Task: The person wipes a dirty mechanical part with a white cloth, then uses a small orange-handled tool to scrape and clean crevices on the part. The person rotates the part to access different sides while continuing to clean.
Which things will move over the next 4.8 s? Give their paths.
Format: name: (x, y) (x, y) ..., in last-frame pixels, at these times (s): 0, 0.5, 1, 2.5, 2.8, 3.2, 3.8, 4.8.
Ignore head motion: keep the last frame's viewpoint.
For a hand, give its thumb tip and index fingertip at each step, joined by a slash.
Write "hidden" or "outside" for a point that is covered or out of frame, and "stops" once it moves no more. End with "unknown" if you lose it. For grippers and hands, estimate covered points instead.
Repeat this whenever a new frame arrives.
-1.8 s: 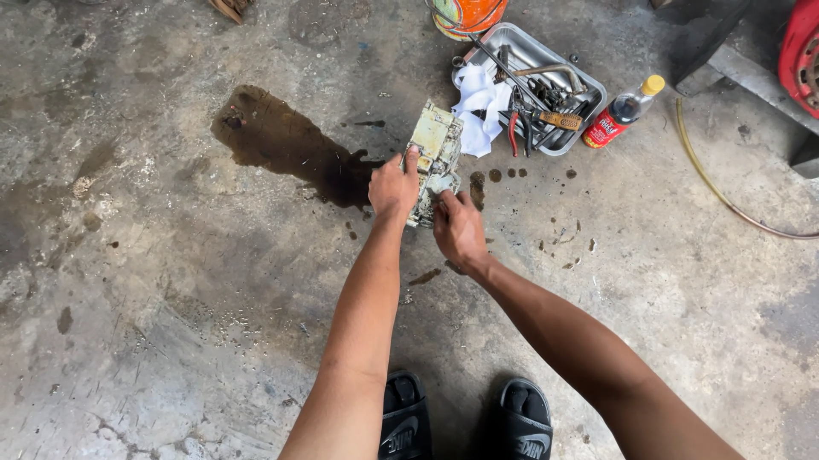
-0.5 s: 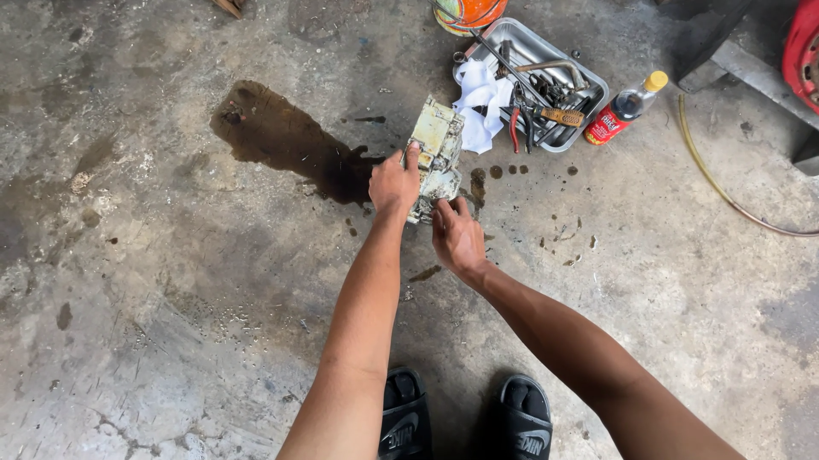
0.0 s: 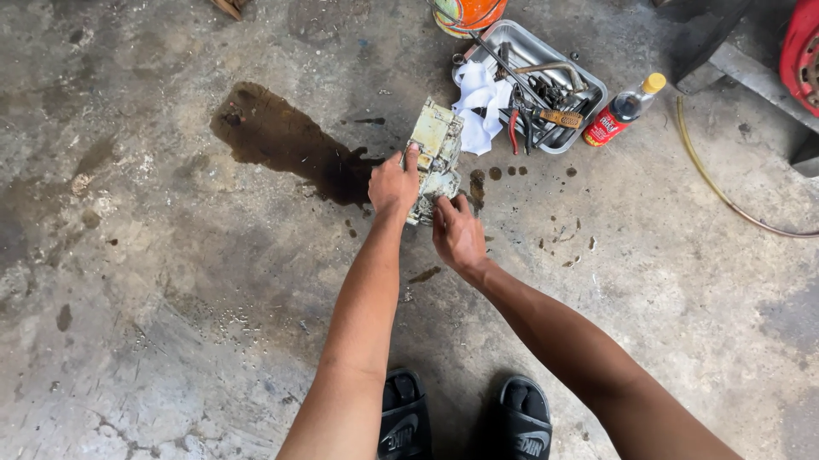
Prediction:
small orange-handled scraping tool: hidden hidden hidden (490, 261) (494, 250) (496, 243) (495, 258) hidden
right hand: (436, 213)/(433, 212) (438, 212)/(437, 215) (438, 222)/(435, 225) (431, 231)/(430, 231) (438, 228)/(433, 228) (441, 224)/(433, 221) (439, 231)/(432, 227) (432, 225)/(429, 225)

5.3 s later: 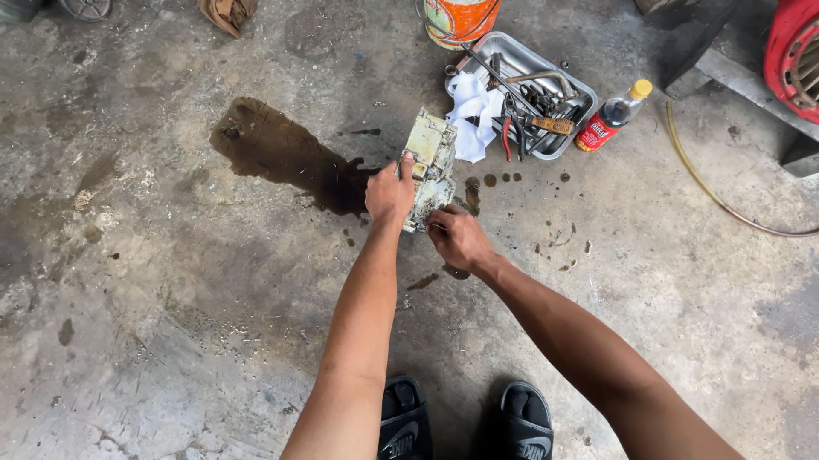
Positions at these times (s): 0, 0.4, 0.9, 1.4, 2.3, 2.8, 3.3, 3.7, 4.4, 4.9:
small orange-handled scraping tool: hidden hidden hidden (494, 256) (497, 250) (498, 247) stops
right hand: (428, 231)/(427, 228) (428, 232)/(425, 228) (427, 233)/(425, 231) (433, 233)/(428, 234) (419, 216)/(438, 232) (436, 226)/(433, 214) stops

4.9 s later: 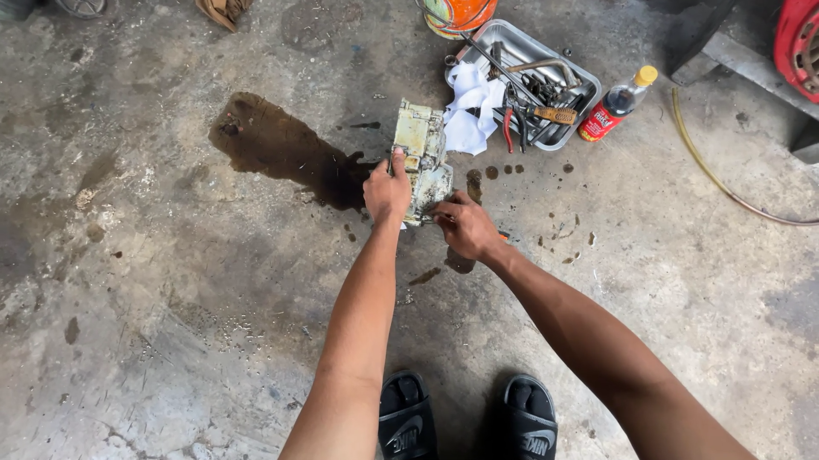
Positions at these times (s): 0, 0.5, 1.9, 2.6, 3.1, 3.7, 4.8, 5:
right hand: (436, 218)/(432, 217) (448, 219)/(445, 220) (452, 209)/(450, 206) (452, 224)/(451, 229) (454, 227)/(449, 225) (451, 225)/(448, 223) (446, 214)/(448, 217) (446, 224)/(446, 226)

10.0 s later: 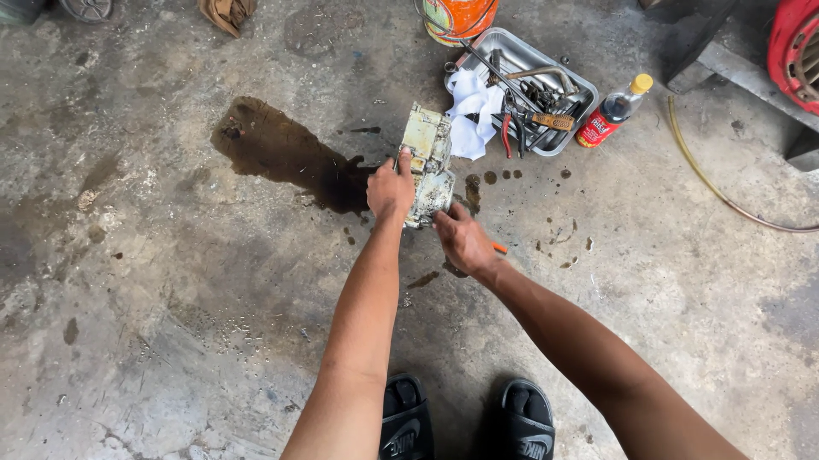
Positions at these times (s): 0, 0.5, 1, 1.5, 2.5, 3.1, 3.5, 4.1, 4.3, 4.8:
left hand: (407, 150)/(394, 161) (407, 151)/(394, 162) (404, 148)/(392, 160) (406, 150)/(393, 161) (407, 151)/(393, 162) (406, 150)/(393, 162) (406, 150)/(393, 161) (398, 157)/(395, 168) (399, 164)/(400, 177) (419, 152)/(418, 167)
right hand: (435, 228)/(434, 232) (433, 229)/(435, 230) (429, 227)/(434, 229) (438, 219)/(445, 221) (438, 226)/(442, 228) (438, 214)/(439, 217) (434, 218)/(438, 219) (444, 220)/(445, 209) (452, 210)/(451, 208) (472, 196)/(470, 201)

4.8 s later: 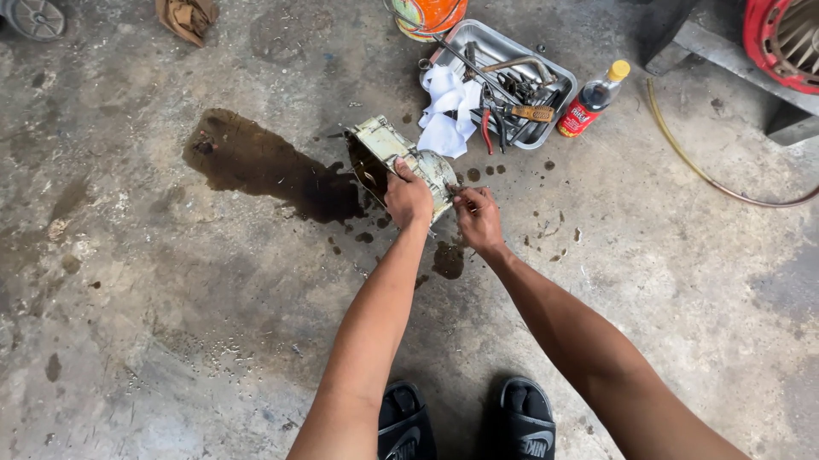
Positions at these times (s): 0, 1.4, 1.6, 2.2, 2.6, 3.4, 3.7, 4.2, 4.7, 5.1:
right hand: (456, 198)/(455, 203) (444, 190)/(443, 192) (451, 181)/(449, 185) (449, 185)/(445, 188) (451, 183)/(445, 184) (451, 188)/(454, 194) (448, 193)/(449, 197) (439, 188)/(441, 190) (445, 191)/(443, 190) (443, 210)/(441, 204)

